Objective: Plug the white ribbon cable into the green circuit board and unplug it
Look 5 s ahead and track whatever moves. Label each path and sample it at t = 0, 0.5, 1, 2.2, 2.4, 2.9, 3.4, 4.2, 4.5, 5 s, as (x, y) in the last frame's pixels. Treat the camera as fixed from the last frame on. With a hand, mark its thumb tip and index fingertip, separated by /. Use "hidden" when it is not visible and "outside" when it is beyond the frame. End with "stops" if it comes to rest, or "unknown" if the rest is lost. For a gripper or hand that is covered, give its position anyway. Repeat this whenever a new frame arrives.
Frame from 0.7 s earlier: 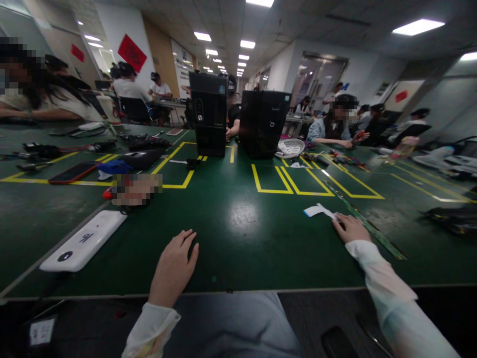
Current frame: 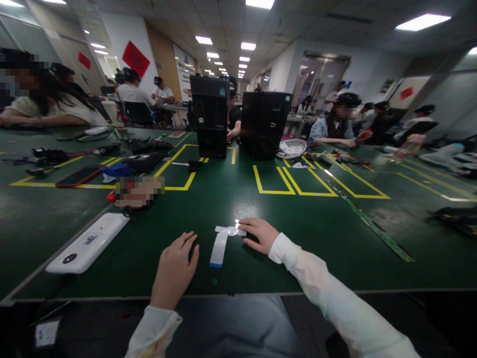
white ribbon cable: (223, 239) (211, 254) stops
long green circuit board: (367, 221) (367, 221) (367, 221) (364, 221) (365, 223) (328, 216) (321, 215) (287, 211) (285, 211) (259, 208)
right hand: (245, 240)/(238, 228) (237, 250)/(228, 236) (301, 210)/(310, 205) (337, 213)/(349, 215) (337, 215)/(348, 215) (339, 222)/(341, 216) (349, 222)/(359, 221) (327, 222)/(329, 213) (322, 223)/(324, 214) (296, 225)/(297, 212)

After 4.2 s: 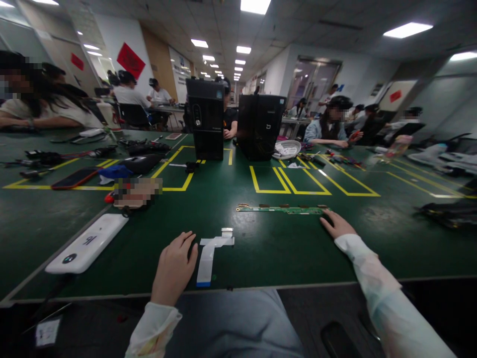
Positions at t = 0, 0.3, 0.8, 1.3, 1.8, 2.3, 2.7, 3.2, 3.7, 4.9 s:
white ribbon cable: (209, 251) (209, 251) (209, 251) (209, 251) (209, 251) (209, 251) (226, 239) stops
long green circuit board: (283, 210) (281, 210) (256, 207) (226, 210) (222, 210) (210, 215) (212, 216) (210, 223) stops
left hand: (196, 245)/(195, 235) (196, 245)/(195, 235) (195, 245)/(195, 235) (195, 245)/(195, 235) (196, 245)/(195, 235) (197, 245)/(198, 234) (229, 247)/(233, 236) (237, 251)/(237, 237) (239, 251)/(238, 237) (235, 251)/(237, 237)
right hand: (322, 219)/(323, 211) (317, 221)/(318, 212) (292, 223)/(292, 211) (269, 231)/(265, 215) (249, 226)/(249, 213) (239, 234)/(239, 219) (239, 234)/(237, 221) (241, 239)/(238, 226) (241, 239)/(237, 226) (244, 243)/(238, 227)

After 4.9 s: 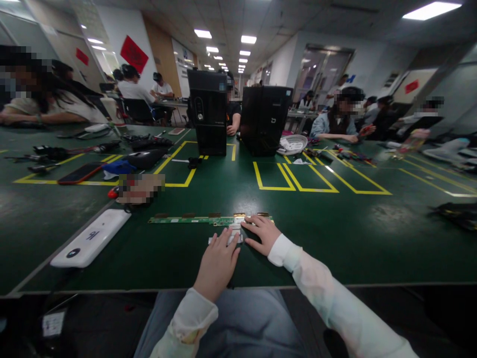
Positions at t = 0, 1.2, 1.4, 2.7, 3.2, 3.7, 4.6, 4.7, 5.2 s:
white ribbon cable: (230, 235) (221, 247) (221, 247) (285, 238) (331, 232) (340, 218) (334, 211) (320, 209) (248, 215)
long green circuit board: (212, 220) (212, 219) (212, 218) (277, 213) (335, 215) (364, 218) (369, 214) stops
left hand: (236, 248)/(239, 235) (205, 236)/(205, 226) (199, 239)/(199, 229) stops
right hand: (246, 241)/(241, 224) (246, 237)/(241, 223) (246, 237)/(241, 223) (303, 239)/(294, 227) (349, 242)/(344, 229) (357, 227)/(363, 224) (344, 217)/(348, 214) (333, 216)/(333, 211) (263, 213)/(258, 208)

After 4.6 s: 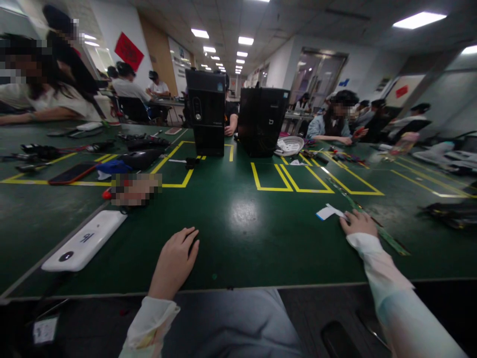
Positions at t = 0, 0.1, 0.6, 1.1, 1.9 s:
white ribbon cable: (329, 211) (316, 209) (245, 215) (215, 250) (215, 249)
right hand: (339, 217)/(342, 214) (329, 216)/(328, 211) (261, 214)/(256, 208) (234, 243)/(225, 235) (324, 210)/(328, 204)

